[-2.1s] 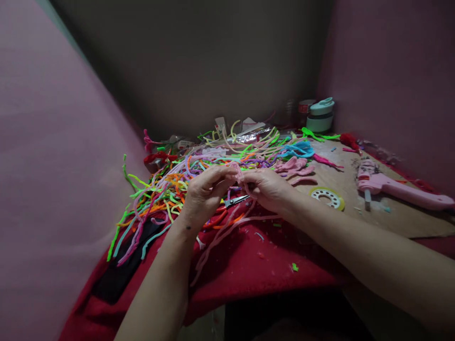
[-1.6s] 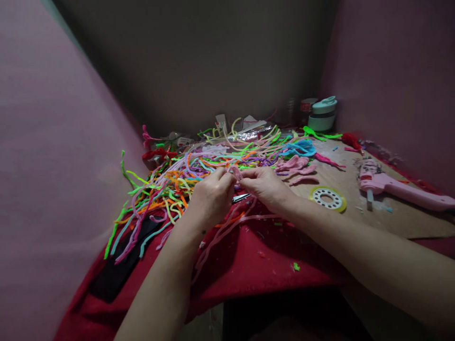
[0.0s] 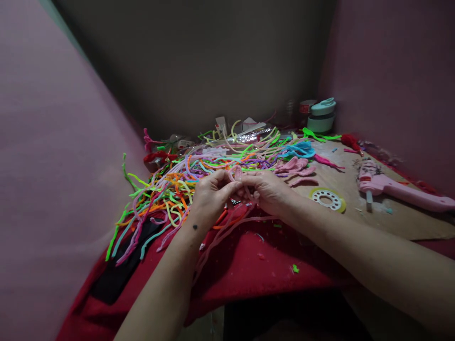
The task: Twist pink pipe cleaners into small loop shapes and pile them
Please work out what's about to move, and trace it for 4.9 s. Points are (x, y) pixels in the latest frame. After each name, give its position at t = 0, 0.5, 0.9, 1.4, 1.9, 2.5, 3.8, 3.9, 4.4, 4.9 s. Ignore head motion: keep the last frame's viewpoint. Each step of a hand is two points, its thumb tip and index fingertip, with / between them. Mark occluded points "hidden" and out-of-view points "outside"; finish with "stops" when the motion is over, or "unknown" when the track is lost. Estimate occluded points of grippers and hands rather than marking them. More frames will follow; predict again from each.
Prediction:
light pink looped pipe cleaner: (237, 177) (239, 180) (239, 183) (241, 180) (240, 179) (239, 179) (229, 170) (229, 171) (231, 172) (237, 175)
left hand: (244, 184)/(235, 189) (248, 195)/(240, 183) (243, 201)/(246, 182) (245, 198)/(244, 188) (245, 187)/(240, 190) (243, 182)/(236, 188) (238, 178)/(233, 180) (239, 179)/(234, 180) (241, 182)/(239, 176) (242, 184)/(238, 185)
right hand: (237, 183)/(244, 188) (239, 184)/(242, 182) (239, 187)/(241, 185) (240, 184)/(243, 183) (239, 176)/(239, 176) (241, 170)/(243, 174) (239, 169)/(243, 171) (238, 170)/(242, 173) (234, 172)/(241, 179) (238, 168)/(241, 178)

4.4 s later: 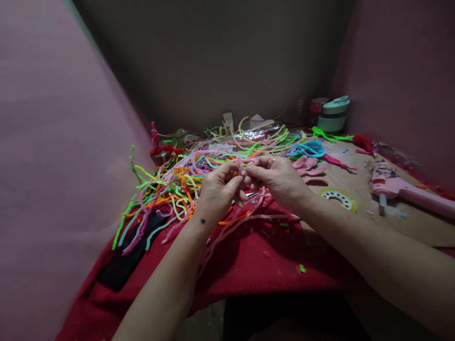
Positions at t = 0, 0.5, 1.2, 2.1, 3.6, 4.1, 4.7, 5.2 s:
light pink looped pipe cleaner: (240, 168) (246, 171) (250, 175) (251, 172) (235, 180) (234, 182) stops
left hand: (250, 178)/(248, 172) (251, 180)/(246, 181) (247, 188)/(242, 189) (236, 183)/(240, 183) (237, 172)/(235, 175) (236, 179)/(238, 182) (234, 181)/(235, 188) (231, 177)/(232, 183)
right hand: (244, 167)/(250, 175) (248, 164)/(250, 174) (251, 165)/(254, 174) (252, 163)/(255, 167) (234, 183)/(245, 199) (232, 185)/(246, 201) (237, 197)/(240, 203) (235, 190)/(240, 194)

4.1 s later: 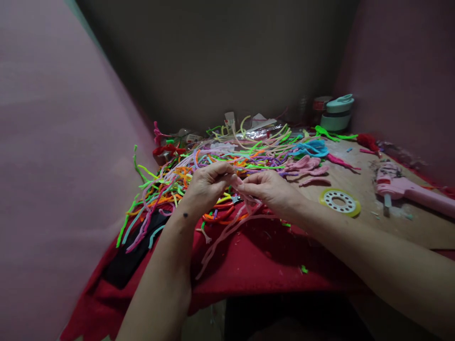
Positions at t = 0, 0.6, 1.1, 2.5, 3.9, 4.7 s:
left hand: (238, 178)/(239, 182) (236, 181)/(237, 187) (233, 177)/(234, 183) (238, 186)/(236, 194) (242, 173)/(240, 182) (239, 173)/(233, 179)
right hand: (234, 185)/(248, 201) (239, 197)/(242, 202) (236, 190)/(242, 193) (243, 189)/(240, 196) (240, 189)/(249, 198) (240, 193)/(248, 201)

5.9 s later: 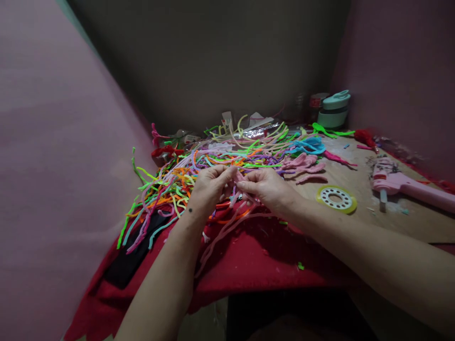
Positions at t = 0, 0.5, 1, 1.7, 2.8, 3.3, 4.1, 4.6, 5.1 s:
light pink looped pipe cleaner: (238, 178) (244, 171) (242, 173) (252, 163) (240, 163) (244, 166) (243, 171) (234, 174) (236, 181)
left hand: (238, 170)/(235, 181) (240, 190)/(234, 197) (237, 190)/(235, 199) (253, 176)/(252, 181) (233, 169)/(235, 177) (233, 171)/(232, 185) (238, 181)/(236, 187) (231, 173)/(234, 175) (238, 176)/(237, 184)
right hand: (235, 184)/(244, 195) (238, 176)/(247, 189) (237, 178)/(247, 191) (245, 163)/(250, 171) (233, 166)/(239, 178) (237, 170)/(242, 181) (238, 171)/(245, 186) (231, 178)/(242, 191) (234, 187)/(240, 195)

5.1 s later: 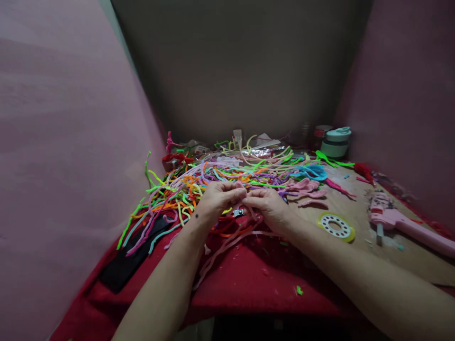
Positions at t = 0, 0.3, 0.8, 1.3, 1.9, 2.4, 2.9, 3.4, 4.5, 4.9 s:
light pink looped pipe cleaner: (245, 197) (245, 197) (243, 194) (242, 199) (247, 201) (243, 194) (244, 194) (243, 194) (248, 186) (248, 188)
left hand: (248, 193)/(245, 200) (248, 193)/(246, 196) (244, 187)/(244, 192) (246, 192)/(242, 198) (248, 194)/(248, 198) (246, 185)/(244, 197) (243, 185)/(243, 190) (246, 184)/(243, 189) (251, 198)/(248, 192) (249, 198)/(248, 197)
right hand: (243, 202)/(248, 211) (244, 203)/(250, 211) (241, 200)/(244, 208) (239, 202)/(243, 212) (242, 204)/(249, 212) (240, 201)/(242, 208) (242, 200)/(241, 203) (243, 198)/(241, 201) (248, 197)/(245, 197) (247, 196)/(251, 204)

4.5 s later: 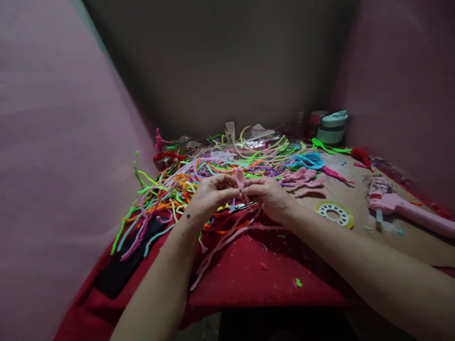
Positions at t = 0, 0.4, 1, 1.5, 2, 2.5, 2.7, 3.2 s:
light pink looped pipe cleaner: (240, 180) (241, 182) (252, 171) (253, 174) (249, 173) (247, 177) (245, 178) (236, 190)
left hand: (244, 193)/(241, 186) (243, 193)/(242, 192) (224, 179)/(224, 182) (253, 189)/(249, 190) (241, 183)/(242, 184) (229, 176)/(226, 190) (224, 172)/(223, 183) (234, 179)/(232, 187)
right hand: (241, 192)/(238, 192) (241, 191)/(244, 199) (247, 178)/(247, 180) (244, 182)/(246, 181) (247, 181)/(250, 189) (245, 185)/(253, 195) (244, 185)/(252, 197) (236, 194)/(239, 205)

